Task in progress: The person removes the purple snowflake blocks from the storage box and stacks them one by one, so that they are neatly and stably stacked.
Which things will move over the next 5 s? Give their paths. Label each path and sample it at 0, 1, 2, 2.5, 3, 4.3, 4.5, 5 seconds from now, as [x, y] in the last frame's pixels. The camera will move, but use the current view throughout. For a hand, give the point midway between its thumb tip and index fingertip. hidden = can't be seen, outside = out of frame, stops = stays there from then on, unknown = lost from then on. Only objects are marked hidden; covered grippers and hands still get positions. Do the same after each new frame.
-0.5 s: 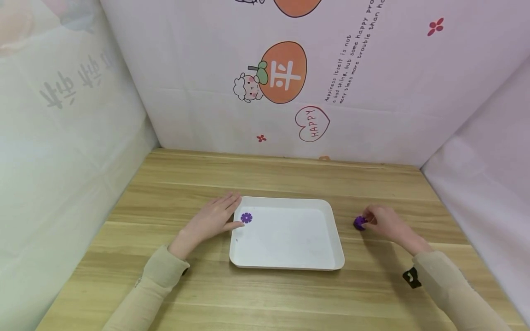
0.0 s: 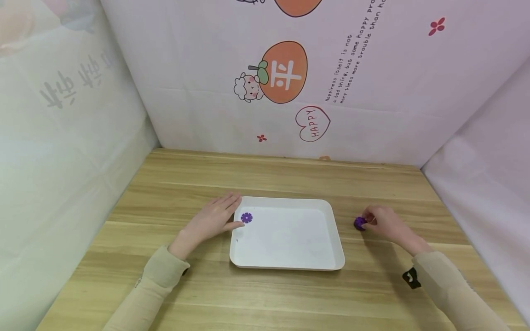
right hand: [368, 223] [352, 211] [310, 204] [292, 205] [276, 211] [255, 218] stops

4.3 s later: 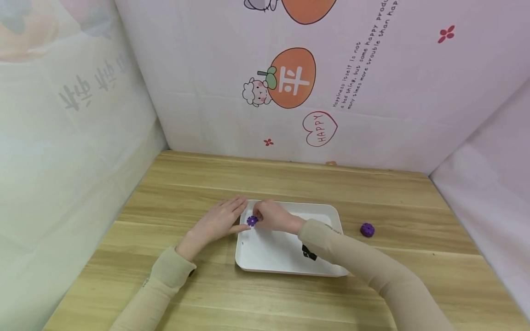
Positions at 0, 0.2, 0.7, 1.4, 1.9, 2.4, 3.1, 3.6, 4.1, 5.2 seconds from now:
purple snowflake block: [253, 221] [252, 220] [251, 222] [257, 221] [276, 217] [298, 214] [331, 213] [350, 216] [364, 220] hidden
right hand: [261, 221] [261, 221] [261, 222] [266, 220] [284, 218] [307, 216] [340, 216] [358, 218] [373, 223] unknown

